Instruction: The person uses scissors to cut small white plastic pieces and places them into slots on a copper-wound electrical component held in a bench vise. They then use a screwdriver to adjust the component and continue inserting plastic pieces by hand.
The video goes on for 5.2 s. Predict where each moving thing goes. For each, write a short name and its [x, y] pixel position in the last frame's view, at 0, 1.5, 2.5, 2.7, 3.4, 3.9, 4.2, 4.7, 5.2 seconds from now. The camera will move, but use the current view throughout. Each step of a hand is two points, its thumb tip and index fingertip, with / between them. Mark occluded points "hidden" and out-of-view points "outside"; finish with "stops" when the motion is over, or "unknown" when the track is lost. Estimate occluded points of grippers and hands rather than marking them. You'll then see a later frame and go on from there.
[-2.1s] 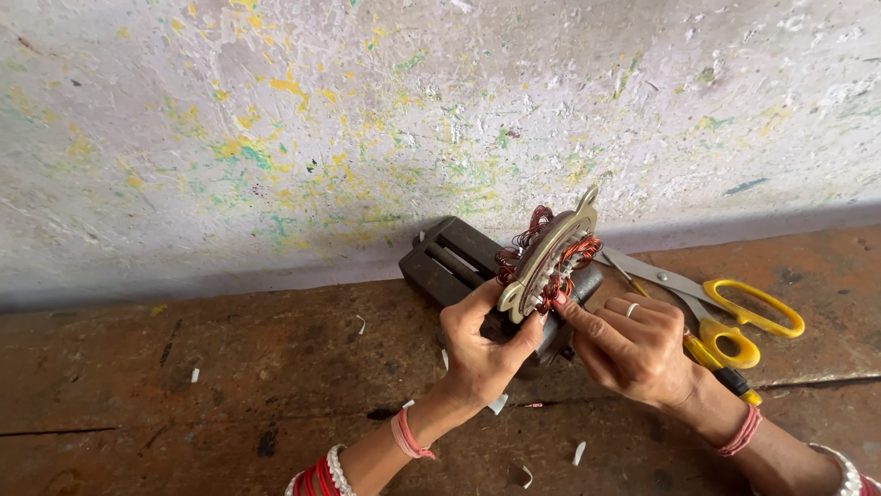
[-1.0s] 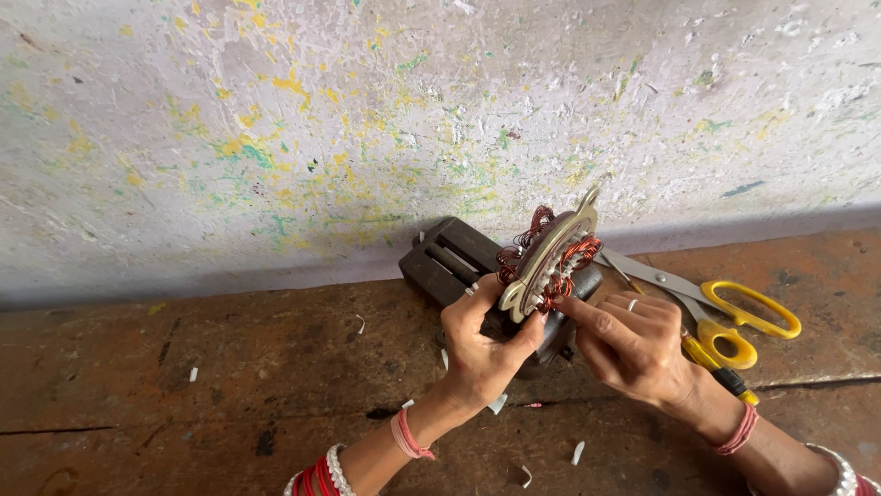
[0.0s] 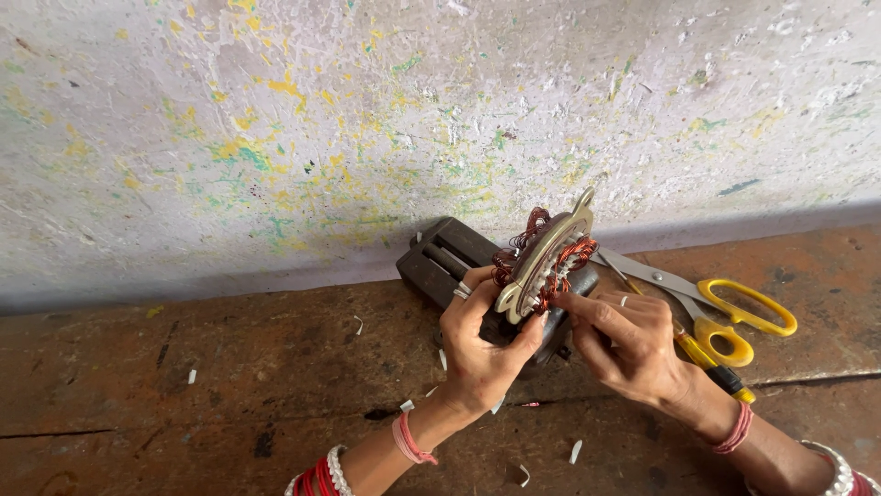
thin copper wire strand: hidden [567, 295] [597, 313] [603, 324] [584, 325] [636, 293] [579, 320] [570, 297] [570, 316]
left hand: [544, 316]/[532, 292] [539, 313]/[530, 300] [576, 398]/[548, 384] [631, 423]/[643, 436] [617, 392]/[620, 389] [547, 399]/[558, 408] [476, 277]/[485, 273] [533, 273]/[544, 269] [532, 268]/[545, 265]
right hand: [584, 317]/[564, 295] [605, 301]/[580, 291] [622, 322]/[617, 303] [624, 347]/[622, 297] [700, 446]/[685, 423] [661, 305]/[657, 297] [586, 262]/[584, 259] [572, 248]/[588, 265] [581, 325]/[590, 305]

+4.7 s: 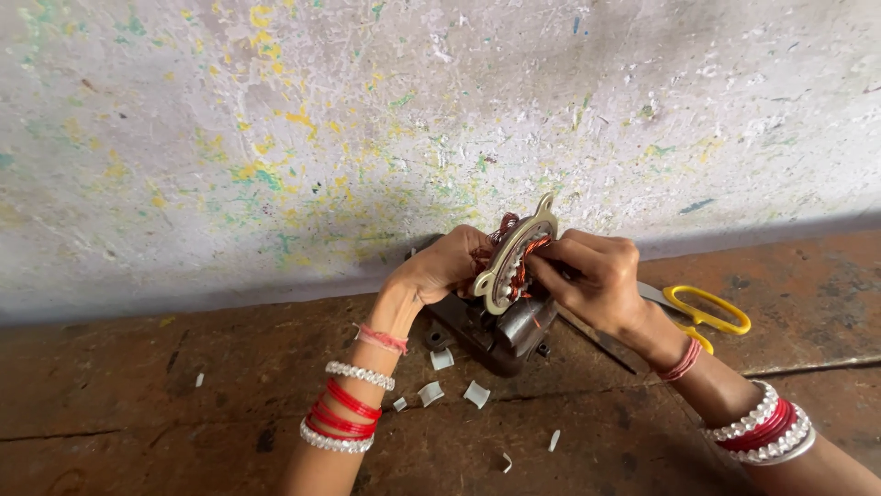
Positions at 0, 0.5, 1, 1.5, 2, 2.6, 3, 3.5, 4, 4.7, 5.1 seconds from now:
thin copper wire strand: [537, 296] [533, 308] [526, 310] [520, 301] [517, 303] [529, 297] [548, 294] [533, 295] [534, 292] [543, 296] [538, 289]
left hand: [506, 278]/[516, 274] [506, 275]/[517, 271] [498, 253]/[517, 253] [495, 241]/[511, 243] [496, 244]/[505, 245] [500, 273]/[507, 264] [498, 270]/[509, 260] [491, 271]/[509, 259] [493, 267]/[502, 259] [493, 269]/[500, 263] [479, 275]/[496, 263]
right hand: [536, 254]/[551, 268] [543, 315]/[550, 298] [534, 318]/[538, 305] [529, 315]/[533, 296] [532, 315]/[526, 299] [532, 307]/[547, 289] [530, 312]/[565, 272] [532, 313]/[542, 290] [560, 303]/[542, 291] [554, 306]/[549, 282] [556, 296]/[544, 292]

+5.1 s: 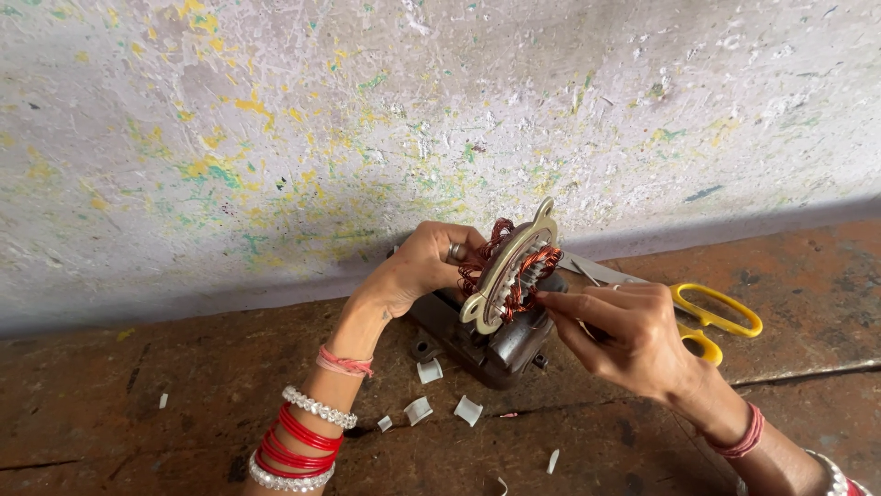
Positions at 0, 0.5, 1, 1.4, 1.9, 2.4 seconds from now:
thin copper wire strand: [540, 300] [548, 315] [542, 304] [554, 317] [551, 310] [540, 306]
left hand: [472, 284]/[491, 270] [477, 282]/[498, 269] [476, 287]/[498, 271] [486, 291]/[501, 269] [490, 287]/[500, 273] [475, 282]/[501, 271]
right hand: [561, 308]/[547, 304] [584, 321]/[570, 326] [562, 314]/[553, 303] [581, 319]/[569, 324] [578, 327]/[570, 315] [553, 329]/[547, 298]

